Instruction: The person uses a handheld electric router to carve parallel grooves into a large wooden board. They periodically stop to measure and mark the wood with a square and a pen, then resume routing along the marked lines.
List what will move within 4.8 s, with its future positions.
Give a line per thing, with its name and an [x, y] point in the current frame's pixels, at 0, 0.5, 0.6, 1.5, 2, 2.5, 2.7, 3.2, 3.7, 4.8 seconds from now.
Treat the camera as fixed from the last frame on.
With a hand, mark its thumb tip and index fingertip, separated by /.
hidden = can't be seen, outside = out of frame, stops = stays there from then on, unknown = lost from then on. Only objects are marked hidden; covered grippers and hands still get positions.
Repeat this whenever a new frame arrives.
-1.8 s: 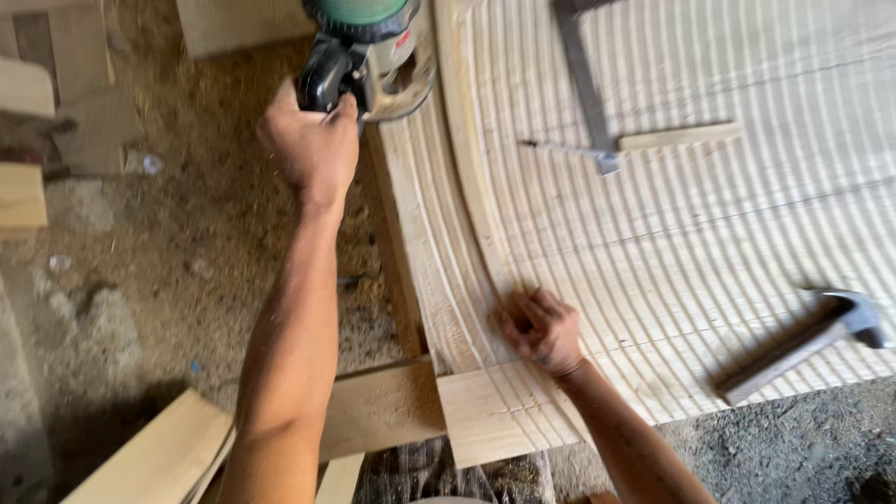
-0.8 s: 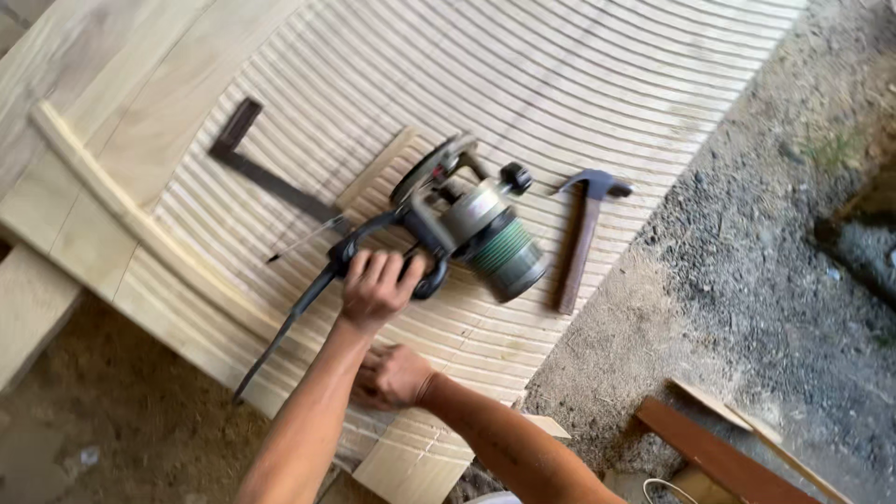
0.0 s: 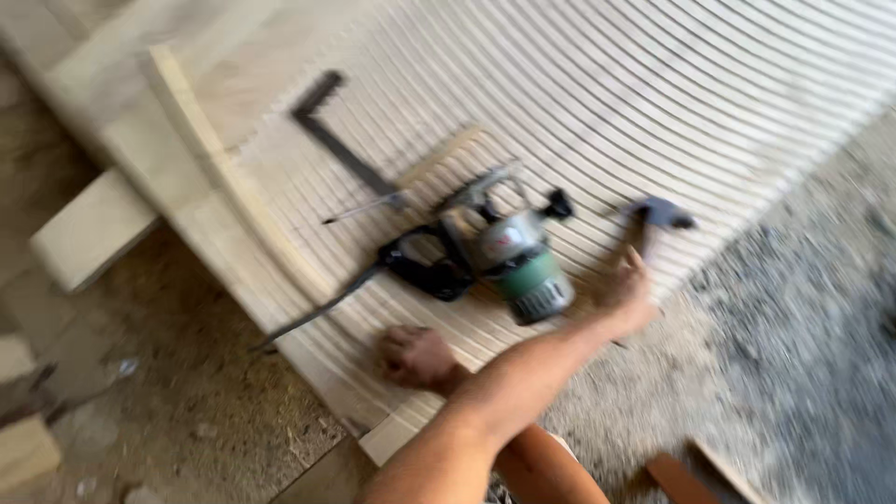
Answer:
green and silver electric router: [497, 249] [497, 249] [497, 249] [497, 249] [497, 249] [488, 250] [391, 333] [317, 486] [343, 472] [336, 468]
claw hammer with wooden handle: [637, 252] [316, 220] [224, 215] [245, 131] [241, 87] stops
long thin curved wooden guide strip: [273, 245] [298, 269] [308, 272] [306, 273] [275, 252] [305, 299] [296, 299] [425, 387] [431, 381] [400, 408]
left hand: [642, 300]/[643, 234] [329, 279]/[331, 278] [248, 250]/[249, 251] [260, 159]/[260, 166] [433, 300]/[441, 276] [439, 307]/[453, 296] [368, 434]/[353, 416] outside outside outside
right hand: [386, 364]/[388, 354] [384, 362]/[387, 345] [385, 360]/[387, 343] [379, 359]/[376, 338] [391, 359]/[390, 347] [410, 378]/[396, 364] [399, 381]/[386, 360] [457, 422]/[503, 408] [478, 421]/[511, 429] [435, 427]/[444, 430]

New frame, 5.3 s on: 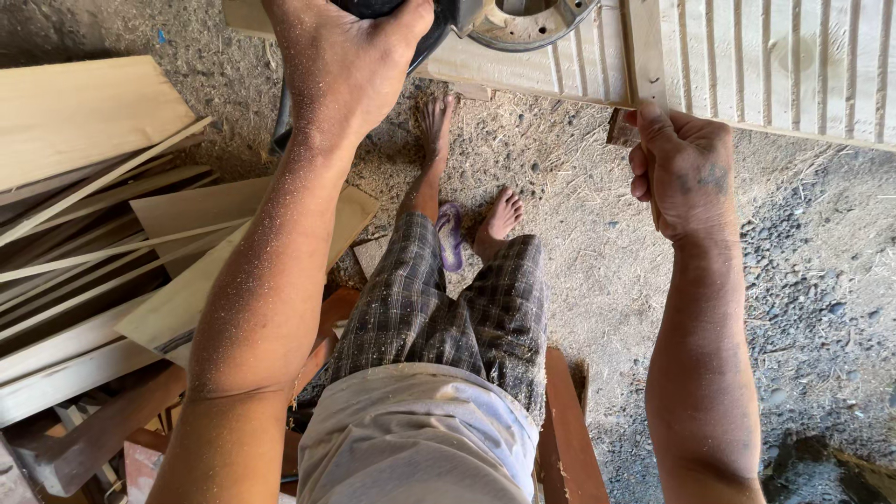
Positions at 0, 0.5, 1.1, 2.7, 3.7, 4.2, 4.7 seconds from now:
green and silver electric router: [483, 17] [510, 20] [544, 25] outside stops
claw hammer with wooden handle: outside outside outside outside outside outside [715, 187]
long thin curved wooden guide strip: [645, 53] [652, 47] [641, 84] outside outside outside outside
right hand: [643, 100]/[623, 122] [648, 101]/[626, 125] [641, 195]/[619, 213] [630, 218]/[631, 220] [664, 223]/[652, 240] [672, 229]/[656, 235] [679, 229]/[661, 237]

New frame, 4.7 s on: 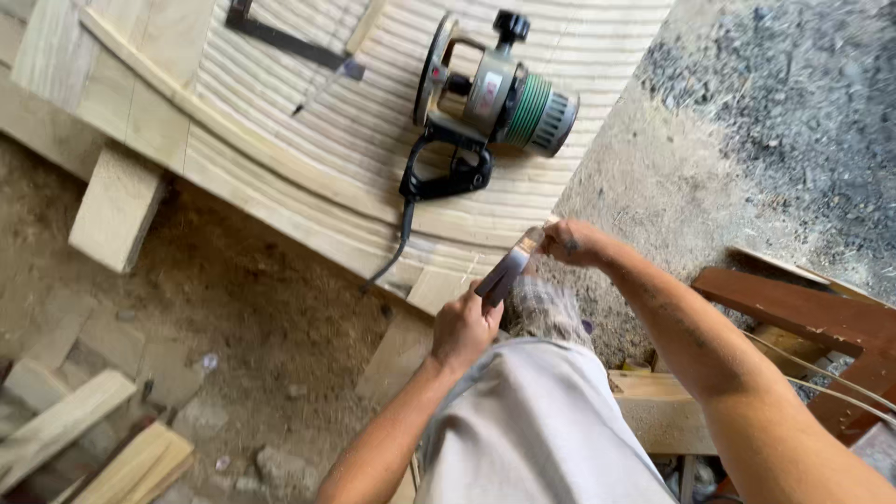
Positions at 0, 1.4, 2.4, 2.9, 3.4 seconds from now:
green and silver electric router: [486, 101] [486, 101] [486, 101] [510, 96] [487, 146]
claw hammer with wooden handle: [498, 280] [310, 234] outside stops
long thin curved wooden guide strip: [280, 157] [327, 174] [314, 189] stops
left hand: [499, 285]/[488, 277] [331, 252]/[331, 260] [368, 67]/[365, 63] [470, 225]/[467, 198] [457, 234]/[465, 210]
right hand: [540, 242]/[546, 248] [531, 248]/[538, 249] [554, 160]/[560, 160] [500, 26]/[504, 23] [489, 89]/[480, 80]

